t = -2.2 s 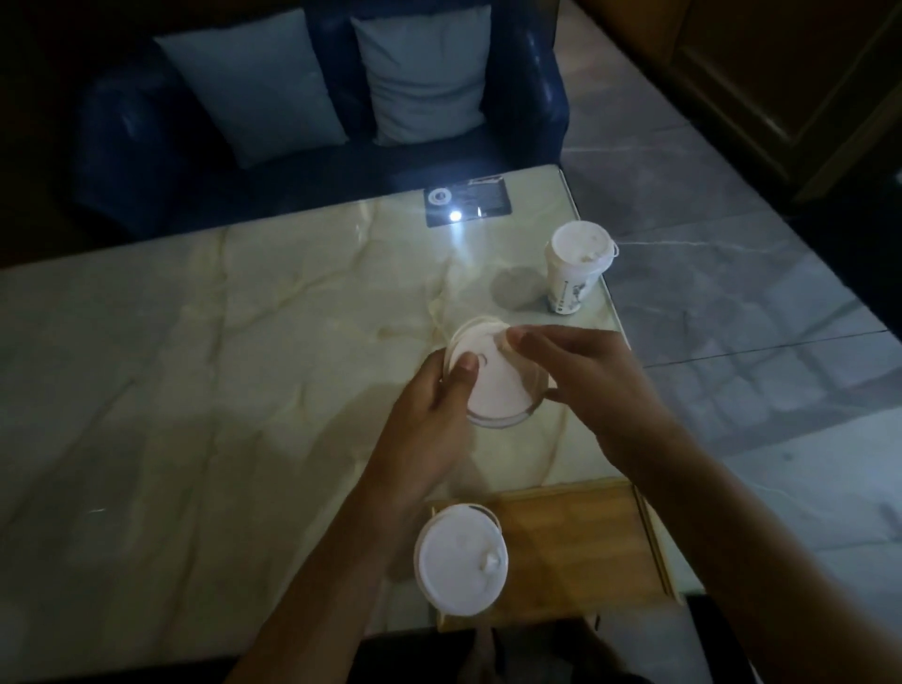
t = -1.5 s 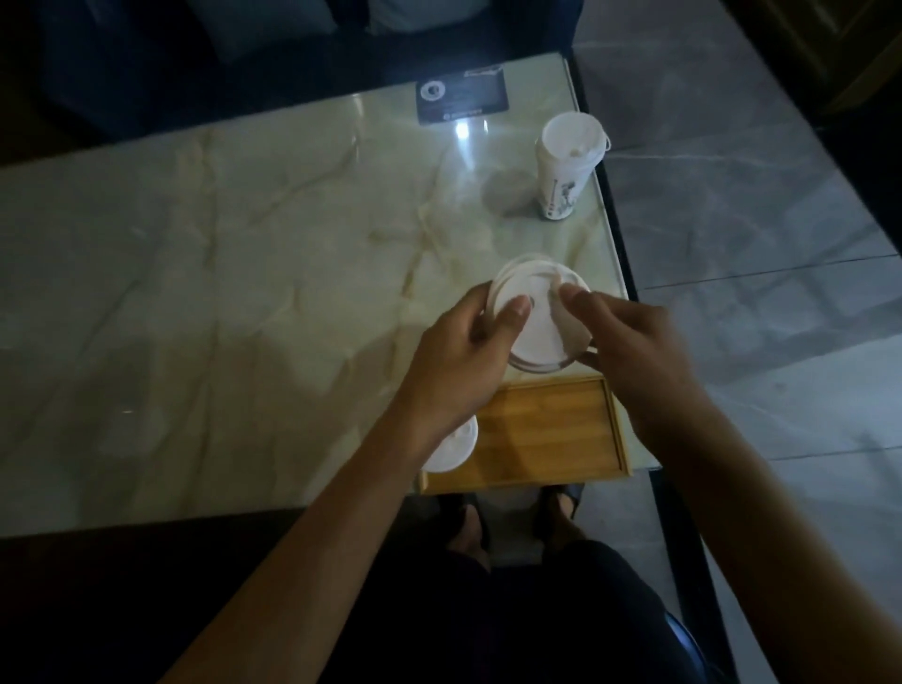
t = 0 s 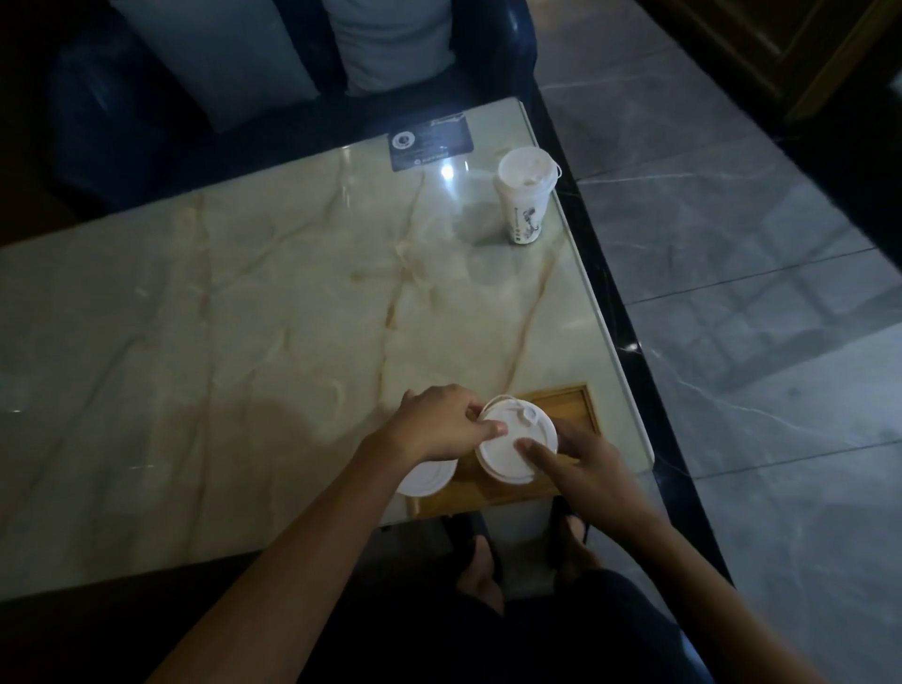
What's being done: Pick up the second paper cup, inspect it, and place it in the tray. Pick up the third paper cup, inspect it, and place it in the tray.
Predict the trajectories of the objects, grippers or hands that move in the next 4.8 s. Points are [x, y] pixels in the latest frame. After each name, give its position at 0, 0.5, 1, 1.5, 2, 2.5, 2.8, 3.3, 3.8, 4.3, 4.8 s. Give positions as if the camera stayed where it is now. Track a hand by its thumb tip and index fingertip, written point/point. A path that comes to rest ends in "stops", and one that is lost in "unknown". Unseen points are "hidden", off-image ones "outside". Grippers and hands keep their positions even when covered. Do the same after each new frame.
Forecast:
white lidded paper cup: [514, 440] [511, 456] [525, 479] stops
white lidded paper cup with Statue of Liberty print: [526, 196] [526, 196] [526, 196] [526, 196] [527, 192] [512, 203] [510, 200] [501, 213] [490, 225] [487, 233] [483, 239]
left hand: [506, 419]/[491, 424] [499, 417]/[487, 407] [474, 316]/[465, 316] [481, 188]/[474, 192] [496, 173]/[489, 166] [458, 194]/[453, 182] [443, 217]/[443, 214] [431, 216]/[457, 235] [442, 247]/[439, 231] [431, 241]/[448, 251] [430, 251]/[441, 250]
right hand: [523, 442]/[520, 421] [516, 440]/[516, 413] [574, 327]/[571, 324] [560, 173]/[566, 182] [537, 164]/[545, 173] [558, 170]/[533, 198] [555, 167]/[522, 204] [539, 161]/[528, 153] [520, 165]/[496, 177] [510, 166]/[486, 171] [499, 179]/[486, 182]

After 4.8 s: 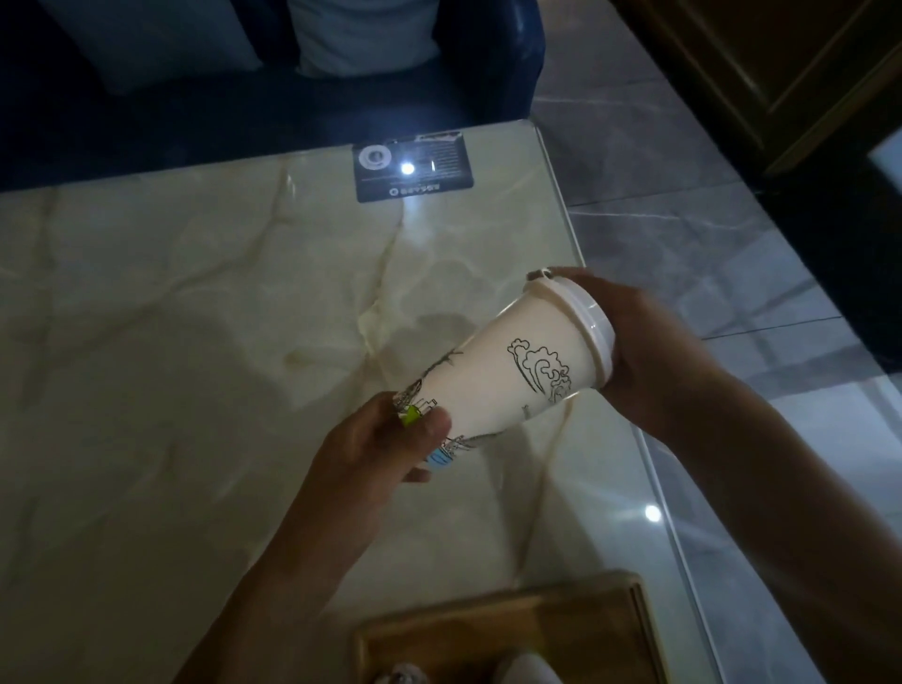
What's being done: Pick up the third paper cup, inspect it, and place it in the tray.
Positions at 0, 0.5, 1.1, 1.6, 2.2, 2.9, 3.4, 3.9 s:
white lidded paper cup with Statue of Liberty print: [510, 367] [502, 359] [487, 343] [479, 329] [479, 332] [496, 345] [492, 351] [507, 355]
left hand: [436, 423]/[447, 399] [463, 444]/[419, 357] [421, 397]/[422, 368] [443, 440]/[415, 360] [404, 389]/[401, 348] [437, 419]/[421, 362] [413, 398]/[438, 391] [462, 444]/[441, 392]
right hand: [549, 278]/[531, 285] [546, 306]/[525, 287] [557, 286]/[520, 279] [561, 284]/[535, 280] [558, 263]/[531, 280] [560, 257]/[519, 275] [570, 265]/[524, 264] [565, 238]/[515, 279]

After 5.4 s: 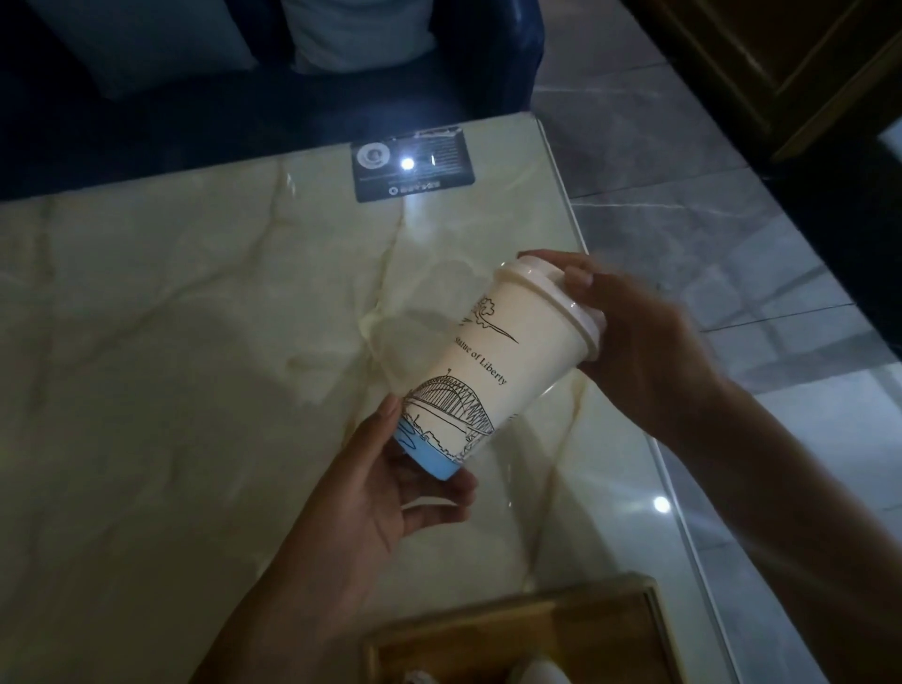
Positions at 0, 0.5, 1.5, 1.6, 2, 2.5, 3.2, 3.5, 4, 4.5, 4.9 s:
white lidded paper cup with Statue of Liberty print: [500, 364] [476, 363] [495, 335] [492, 338] [517, 342] [520, 348] [507, 376] [524, 371] [513, 377] [461, 392] [443, 381]
left hand: [400, 405]/[446, 416] [406, 422]/[403, 394] [467, 323]/[461, 338] [458, 342]/[479, 357] [439, 378]/[444, 374] [438, 392]/[455, 404] [433, 386]/[453, 372] [428, 392]/[452, 389] [455, 417]/[481, 427] [375, 388]/[398, 394] [358, 387]/[361, 340]
right hand: [573, 281]/[521, 270] [547, 270]/[511, 291] [514, 318]/[461, 334] [521, 318]/[464, 336] [614, 262]/[490, 312] [569, 307]/[512, 303] [551, 378]/[491, 301] [576, 345]/[507, 314] [554, 292]/[529, 278] [523, 369]/[514, 326] [539, 395]/[519, 356]

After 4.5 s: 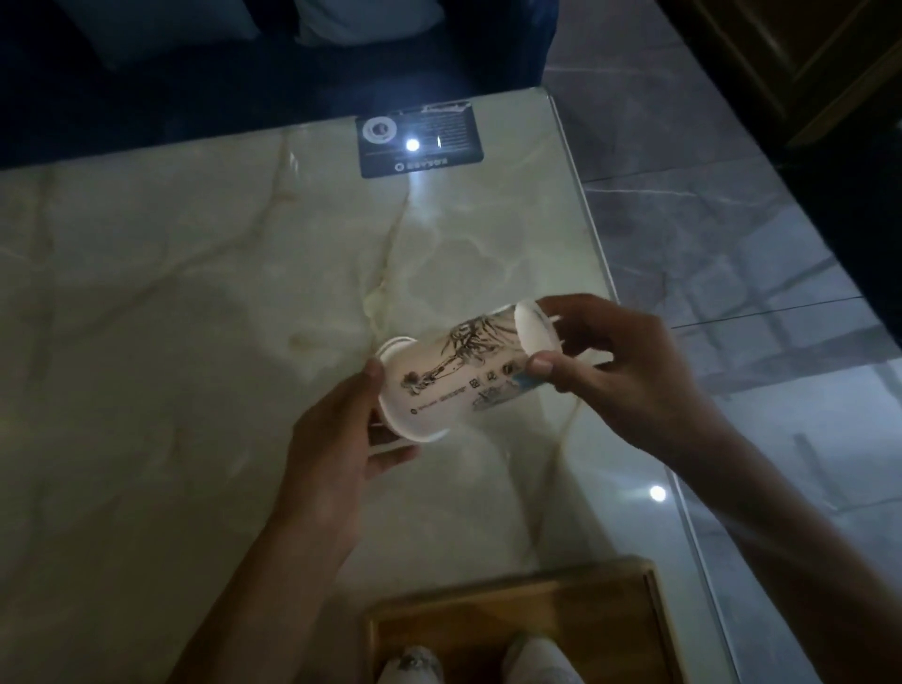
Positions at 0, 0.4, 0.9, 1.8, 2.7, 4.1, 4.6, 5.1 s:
white lidded paper cup with Statue of Liberty print: [467, 371] [449, 359] [440, 375] [478, 367] [474, 360] [502, 428] [471, 422] [469, 419]
left hand: [379, 365]/[402, 372] [362, 362]/[366, 315] [428, 398]/[334, 290] [460, 388]/[370, 270] [491, 396]/[458, 326] [494, 447]/[462, 363] [424, 371]/[477, 409] [454, 425]/[476, 414]
right hand: [532, 346]/[522, 305] [547, 374]/[526, 336] [541, 357]/[491, 381] [538, 382]/[477, 368] [523, 383]/[456, 362] [539, 395]/[472, 377] [479, 393]/[454, 386] [500, 372]/[449, 381]

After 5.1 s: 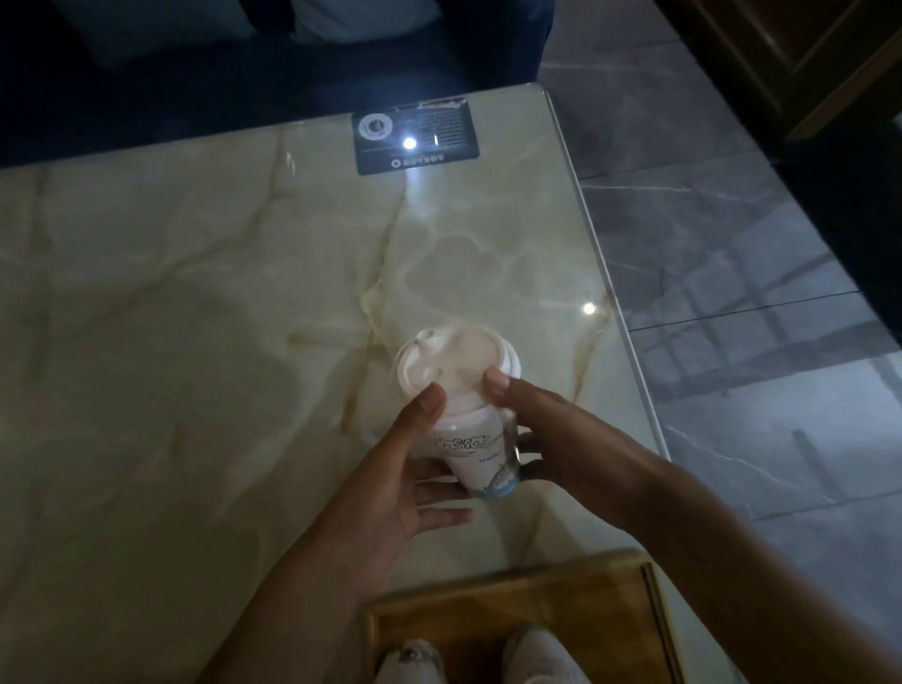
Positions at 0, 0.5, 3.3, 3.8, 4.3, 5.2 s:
white lidded paper cup with Statue of Liberty print: [467, 412] [501, 425] [784, 671] hidden [672, 596] [826, 573]
left hand: [451, 417]/[474, 408] [514, 482]/[497, 384] outside/[727, 567] unknown
right hand: [496, 364]/[446, 375] [511, 357]/[482, 395] unknown

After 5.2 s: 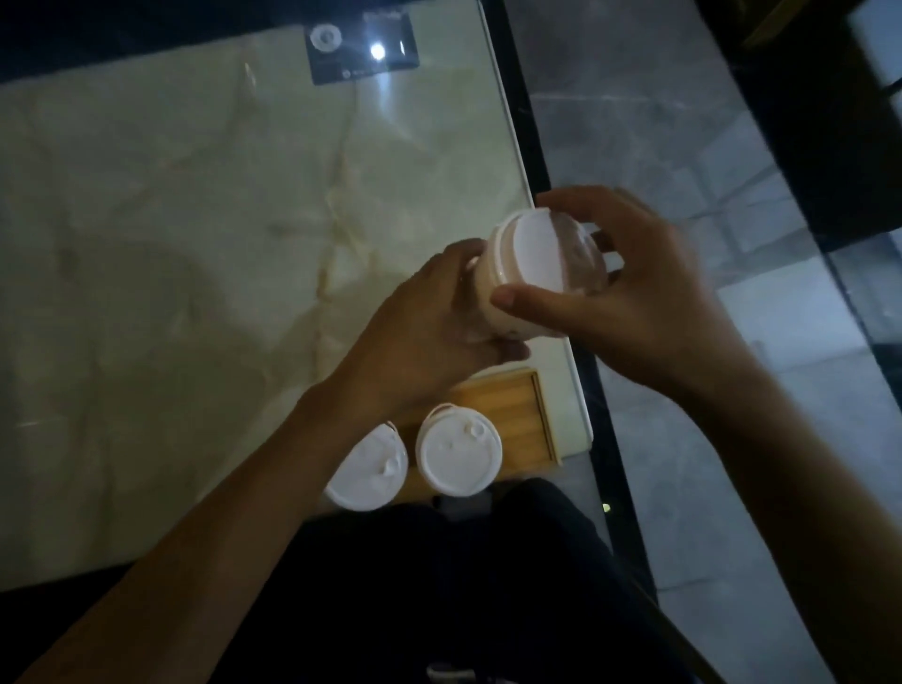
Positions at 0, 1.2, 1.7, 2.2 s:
white lidded paper cup with Statue of Liberty print: [533, 276] [533, 425] stops
left hand: [532, 353]/[500, 251] [442, 442]/[400, 363] [431, 444]/[390, 378] [423, 441]/[391, 396]
right hand: [502, 294]/[534, 198] [537, 425]/[541, 394] [536, 421]/[545, 395] [525, 420]/[541, 389]

